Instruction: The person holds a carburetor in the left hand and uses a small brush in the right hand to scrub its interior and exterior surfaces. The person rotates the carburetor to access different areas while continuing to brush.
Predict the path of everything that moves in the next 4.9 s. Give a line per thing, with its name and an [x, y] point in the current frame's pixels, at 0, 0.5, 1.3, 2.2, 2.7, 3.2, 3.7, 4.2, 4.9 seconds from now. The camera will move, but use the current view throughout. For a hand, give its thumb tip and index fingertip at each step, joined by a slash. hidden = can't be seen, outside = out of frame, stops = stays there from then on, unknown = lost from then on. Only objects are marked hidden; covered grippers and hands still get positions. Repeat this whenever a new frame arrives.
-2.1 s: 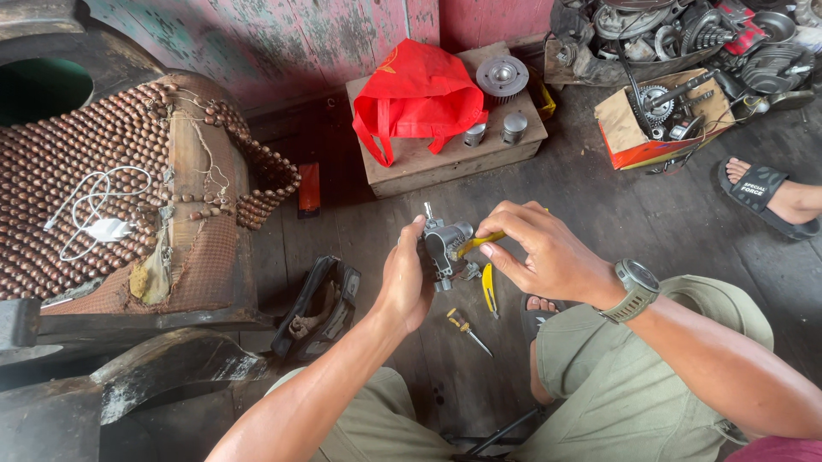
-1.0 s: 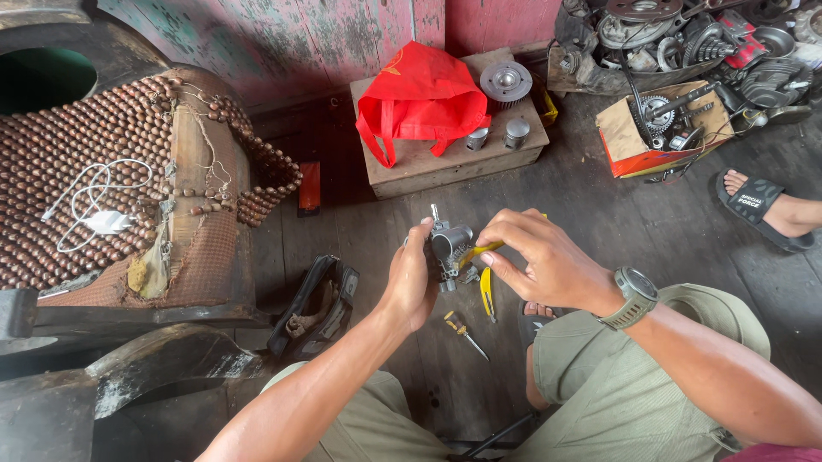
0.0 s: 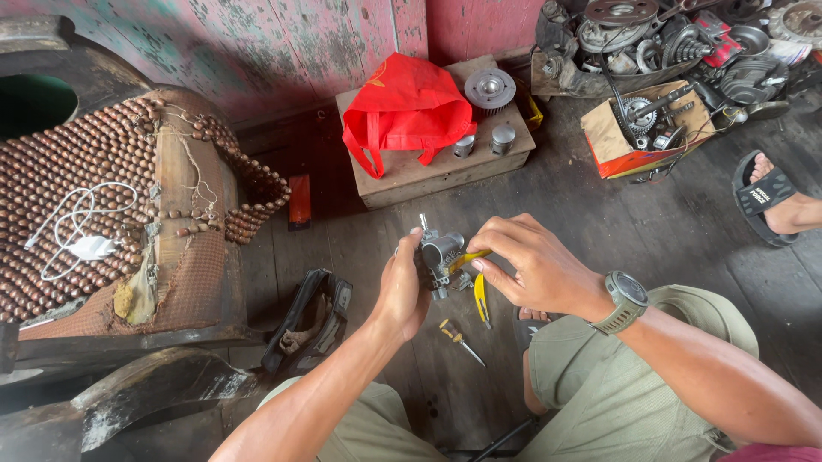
gray metal carburetor: [438, 255] [438, 253] [452, 250] [445, 263] [432, 277] [440, 265] [441, 263] [440, 268] [460, 273]
small yellow-handled brush: [482, 253] [476, 252] [491, 247] [487, 257] [466, 272] [470, 268] [472, 266] [471, 267] [490, 275]
left hand: [419, 224]/[437, 239] [420, 219]/[442, 236] [439, 216]/[455, 234] [429, 228]/[439, 250] [416, 244]/[433, 261] [423, 235]/[439, 252] [424, 230]/[442, 249] [427, 232]/[442, 251] [453, 229]/[459, 256]
right hand: [477, 261]/[467, 254] [473, 260]/[462, 253] [486, 253]/[478, 248] [489, 262]/[484, 264] [473, 273]/[471, 277] [479, 268]/[479, 276] [483, 265]/[481, 273] [480, 268]/[477, 274] [501, 276]/[499, 282]

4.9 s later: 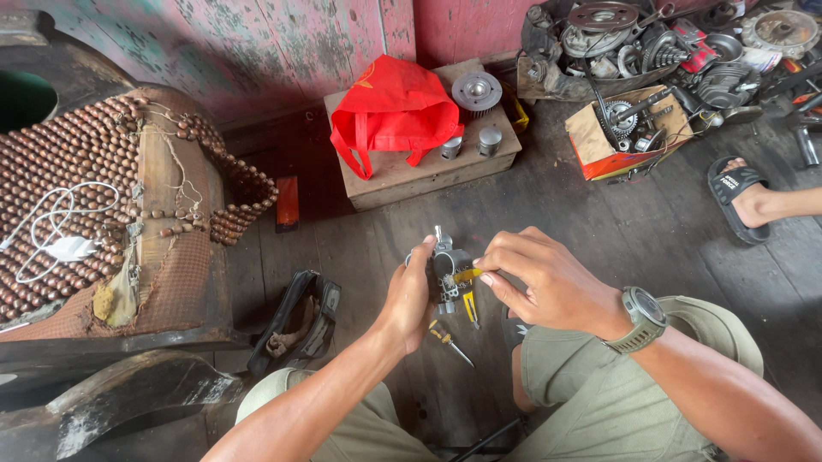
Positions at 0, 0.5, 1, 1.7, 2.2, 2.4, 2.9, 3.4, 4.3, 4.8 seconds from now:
left hand: [439, 226]/[445, 253] [432, 219]/[435, 249] [422, 211]/[427, 238] [408, 214]/[421, 239] [409, 217]/[423, 240] [410, 216]/[425, 239] [410, 219]/[425, 243] [403, 223]/[425, 243] [404, 239]/[430, 253] [408, 241]/[435, 254]

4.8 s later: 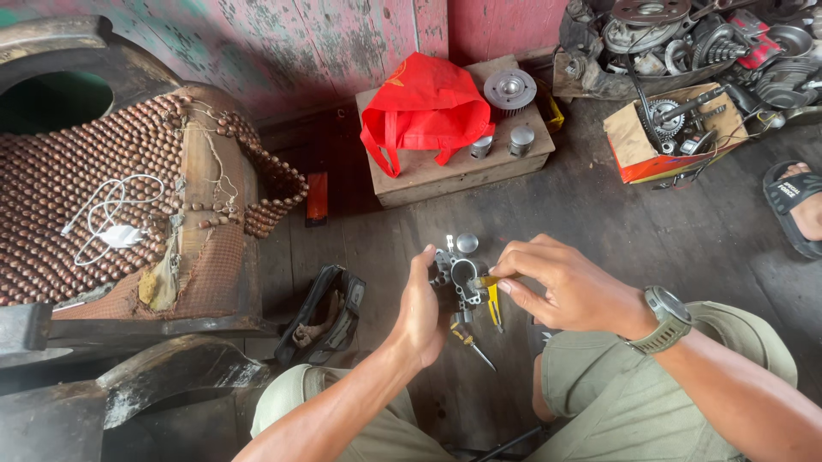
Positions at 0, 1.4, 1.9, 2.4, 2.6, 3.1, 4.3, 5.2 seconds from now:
small yellow-handled brush: [496, 280] [505, 284] [510, 284] [519, 281] [518, 282] [509, 284] [511, 282] [504, 281]
left hand: [433, 242]/[459, 256] [440, 247]/[457, 261] [437, 252]/[465, 267] [441, 244]/[462, 264] [436, 242]/[454, 261] [428, 249]/[449, 264] [434, 245]/[455, 258] [430, 244]/[443, 252]

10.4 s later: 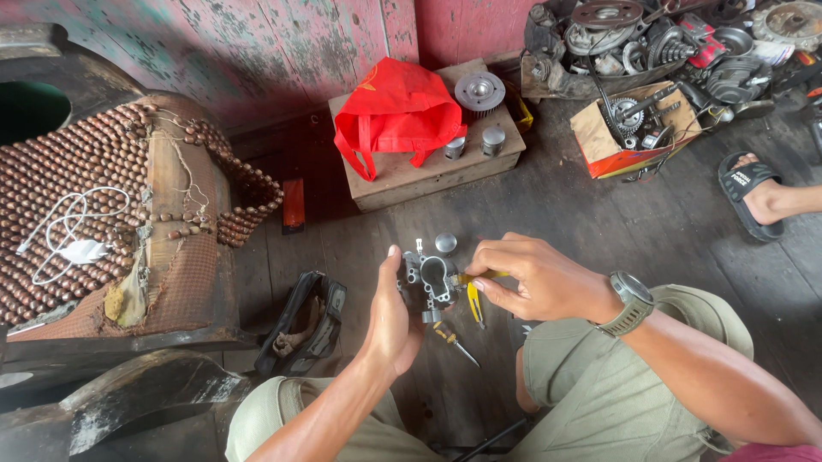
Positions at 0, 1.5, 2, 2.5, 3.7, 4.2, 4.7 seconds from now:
small yellow-handled brush: [485, 276] [484, 278] [478, 280] [484, 272] [496, 256] stops

